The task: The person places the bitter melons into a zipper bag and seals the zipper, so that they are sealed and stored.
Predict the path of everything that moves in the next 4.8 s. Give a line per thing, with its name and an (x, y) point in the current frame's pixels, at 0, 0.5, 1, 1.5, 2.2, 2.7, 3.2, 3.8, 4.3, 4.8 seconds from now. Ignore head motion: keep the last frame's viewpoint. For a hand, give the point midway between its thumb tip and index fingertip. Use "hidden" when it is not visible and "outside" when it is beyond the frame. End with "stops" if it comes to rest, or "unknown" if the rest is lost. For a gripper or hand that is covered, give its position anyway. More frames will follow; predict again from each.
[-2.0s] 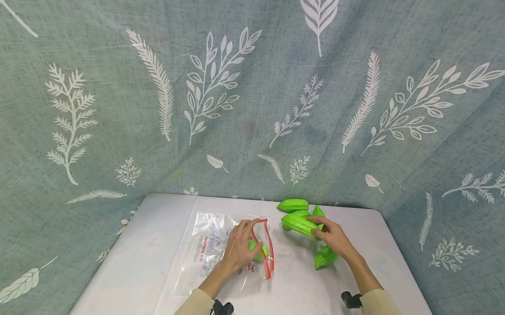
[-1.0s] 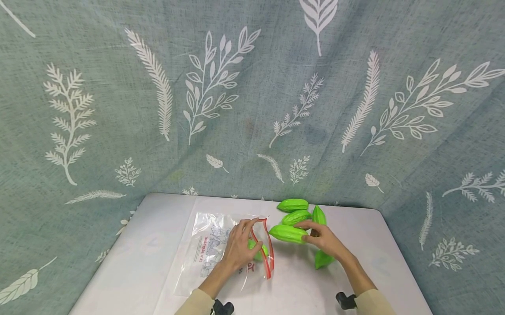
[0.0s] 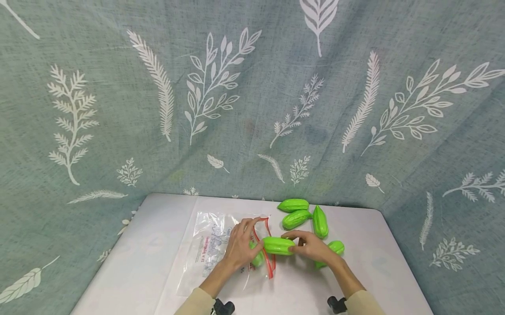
green bitter melon: (279, 246) (275, 250) (270, 252) (264, 252) (259, 251) (257, 250) (257, 249) (250, 250) stops
green bitter melon: (253, 255) (250, 259) (247, 263) (245, 264) (244, 266) stops
right hand: (276, 242) (272, 248) (267, 249) (265, 251) (264, 251) (262, 252) (262, 247) (264, 243) (270, 240) (277, 236)

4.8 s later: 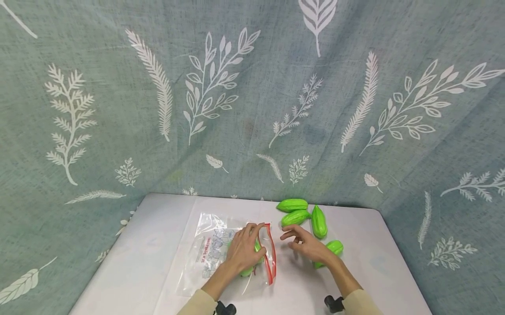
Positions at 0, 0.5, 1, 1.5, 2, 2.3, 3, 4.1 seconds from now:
right hand: (276, 236) (283, 233) (291, 229) (299, 225) (308, 222) stops

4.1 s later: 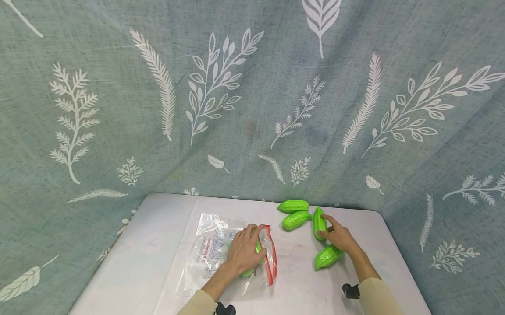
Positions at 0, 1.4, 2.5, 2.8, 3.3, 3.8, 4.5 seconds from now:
green bitter melon: (320, 224) (323, 223) (322, 221) (320, 219) (317, 219) (312, 219) (305, 221)

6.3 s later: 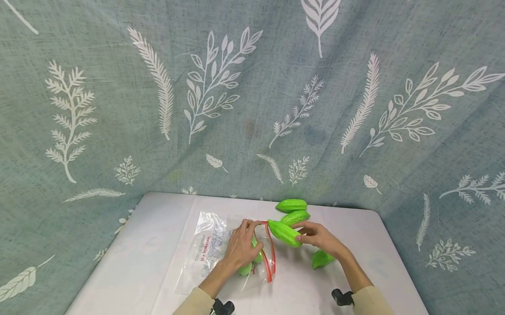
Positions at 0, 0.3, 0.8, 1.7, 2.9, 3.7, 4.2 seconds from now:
green bitter melon: (285, 234) (282, 237) (278, 241) (274, 242) (271, 246) stops
right hand: (285, 231) (281, 234) (277, 237) (273, 240) (270, 244) stops

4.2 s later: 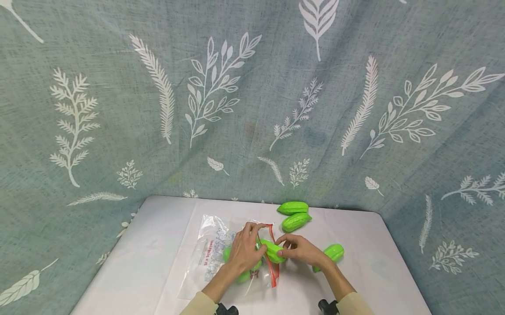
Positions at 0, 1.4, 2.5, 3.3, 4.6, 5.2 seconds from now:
green bitter melon: (271, 251) (267, 251) (264, 252) (262, 250) stops

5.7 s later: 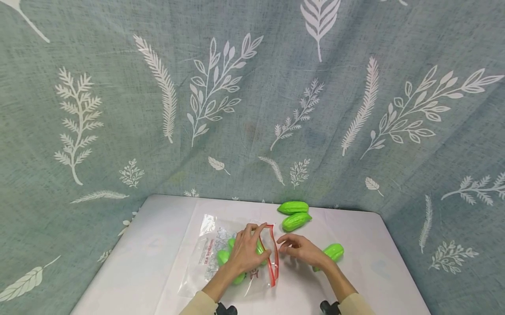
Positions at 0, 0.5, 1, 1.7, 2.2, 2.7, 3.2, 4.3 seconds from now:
right hand: (271, 245) (274, 243) (276, 242) (281, 226) (286, 216) stops

